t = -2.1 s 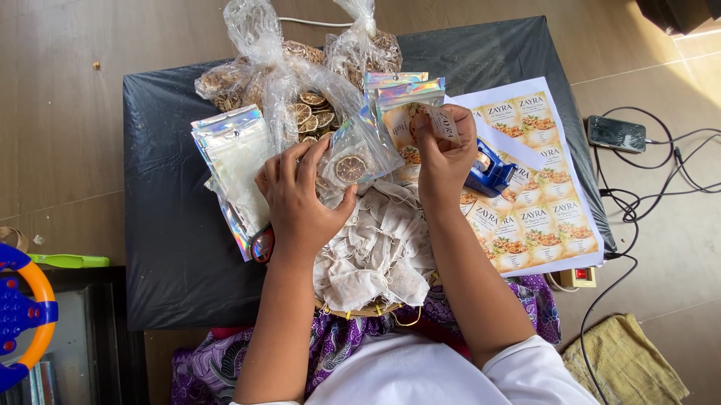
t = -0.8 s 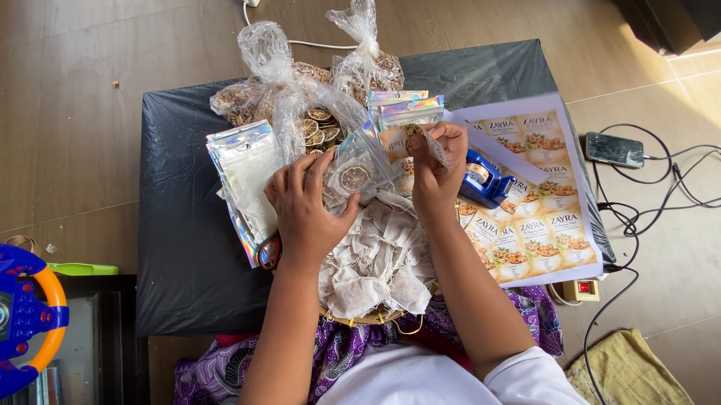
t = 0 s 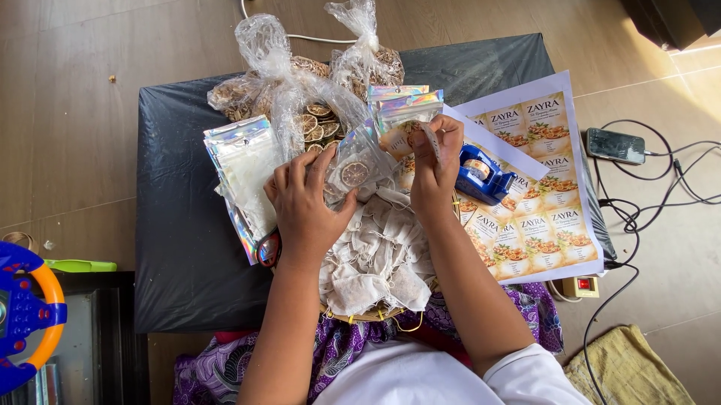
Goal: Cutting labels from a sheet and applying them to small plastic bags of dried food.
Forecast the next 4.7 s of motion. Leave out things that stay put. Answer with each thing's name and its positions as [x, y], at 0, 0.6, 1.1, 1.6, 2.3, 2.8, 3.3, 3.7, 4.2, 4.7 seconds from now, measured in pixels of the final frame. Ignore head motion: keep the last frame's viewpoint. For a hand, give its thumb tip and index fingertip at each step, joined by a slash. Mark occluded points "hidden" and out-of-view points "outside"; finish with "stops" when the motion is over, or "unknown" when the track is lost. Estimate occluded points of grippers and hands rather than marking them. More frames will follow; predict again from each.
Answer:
clear holographic zip pouch with dried citrus slices: [357, 168] [354, 166] [352, 165] [352, 166] [351, 167] [353, 174] [357, 201] [344, 203] [338, 199] [335, 198]
cut-out ZAYRA paper label: [426, 138] [428, 134] [412, 139] [411, 149] [401, 140] [397, 128] [414, 170] [430, 163] [415, 166] [416, 167]
left hand: [349, 195]/[333, 148] [346, 192]/[331, 149] [345, 190]/[328, 149] [345, 191]/[330, 151] [346, 190]/[329, 150] [355, 194]/[329, 154] [361, 217]/[343, 183] [343, 226]/[252, 191] [328, 212]/[294, 193] [329, 211]/[291, 194]
right hand: [417, 130]/[424, 128] [408, 131]/[446, 109] [394, 139]/[406, 126] [389, 140]/[394, 136] [389, 137]/[389, 134] [366, 161]/[405, 171] [387, 205]/[397, 199] [397, 200]/[406, 191] [424, 175]/[412, 171] [417, 172]/[413, 185]

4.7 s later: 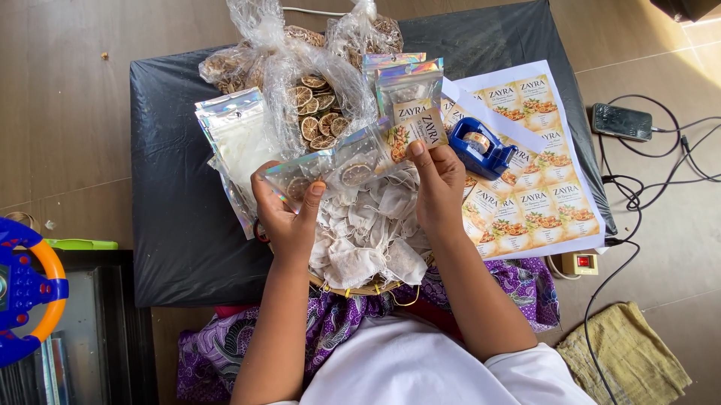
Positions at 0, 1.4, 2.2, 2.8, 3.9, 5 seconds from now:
cut-out ZAYRA paper label: [413, 137] [412, 149] [413, 154] [418, 156] [400, 164] [371, 165]
left hand: [324, 182]/[285, 166] [308, 177]/[276, 160] [304, 177]/[280, 160] [304, 180]/[276, 163] [313, 179]/[285, 163] [319, 180]/[291, 165]
right hand: [414, 142]/[410, 156] [398, 156]/[408, 137] [403, 169]/[414, 131] [396, 179]/[411, 153] [388, 170]/[396, 166] [375, 172]/[397, 151]

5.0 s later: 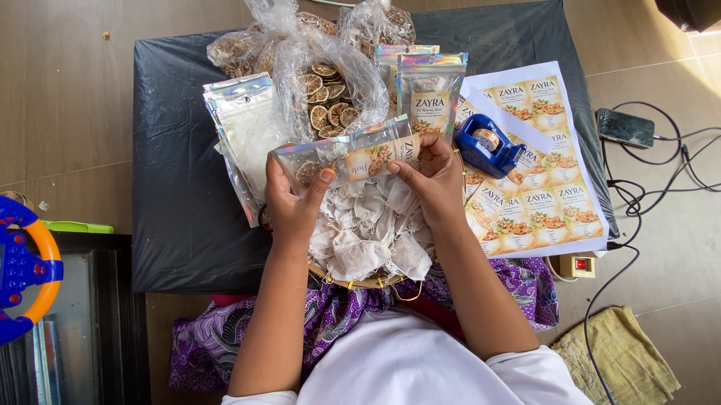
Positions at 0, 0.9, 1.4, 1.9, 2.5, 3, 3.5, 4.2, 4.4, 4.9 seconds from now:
cut-out ZAYRA paper label: [382, 158] [374, 160] [361, 162] [358, 168] [347, 166] [350, 166] stops
left hand: [330, 170]/[302, 153] [327, 168]/[303, 156] [307, 164]/[308, 155] [309, 167]/[313, 158] [333, 172]/[316, 156] [320, 170]/[317, 156] [309, 169]/[315, 160] [319, 170]/[318, 159] [323, 169]/[318, 152] [345, 180]/[319, 155]
right hand: [387, 164]/[409, 145] [383, 165]/[400, 152] [383, 164]/[394, 156] [377, 169]/[390, 165] [380, 168]/[384, 162] [374, 174]/[384, 166] [375, 174]/[386, 165] [379, 169]/[390, 161] stops

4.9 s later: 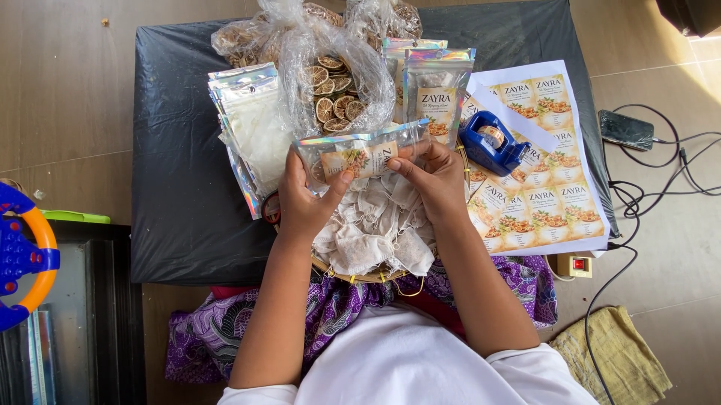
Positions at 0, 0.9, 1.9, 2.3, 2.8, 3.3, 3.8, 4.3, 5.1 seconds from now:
clear holographic zip pouch with dried citrus slices: [363, 152] [378, 132] [359, 139] [357, 143] [359, 146] [359, 148] [358, 152] stops
cut-out ZAYRA paper label: [359, 161] [377, 143] [359, 155] [359, 159] [361, 160] [361, 162] [361, 165] stops
left hand: [351, 173]/[324, 147] [359, 176]/[346, 172] [349, 106]/[356, 122] [352, 115]/[347, 134] [351, 121]/[351, 137] [343, 119]/[346, 137] [340, 120]/[344, 135] [350, 126]/[350, 127] [354, 127]/[350, 128]
right hand: [386, 161]/[398, 152] [407, 131]/[441, 104] [356, 109]/[360, 58] [361, 108]/[367, 108] [367, 116]/[377, 122] [370, 117]/[380, 122] [370, 121]/[382, 124] [368, 123]/[379, 126] [366, 123]/[376, 124]

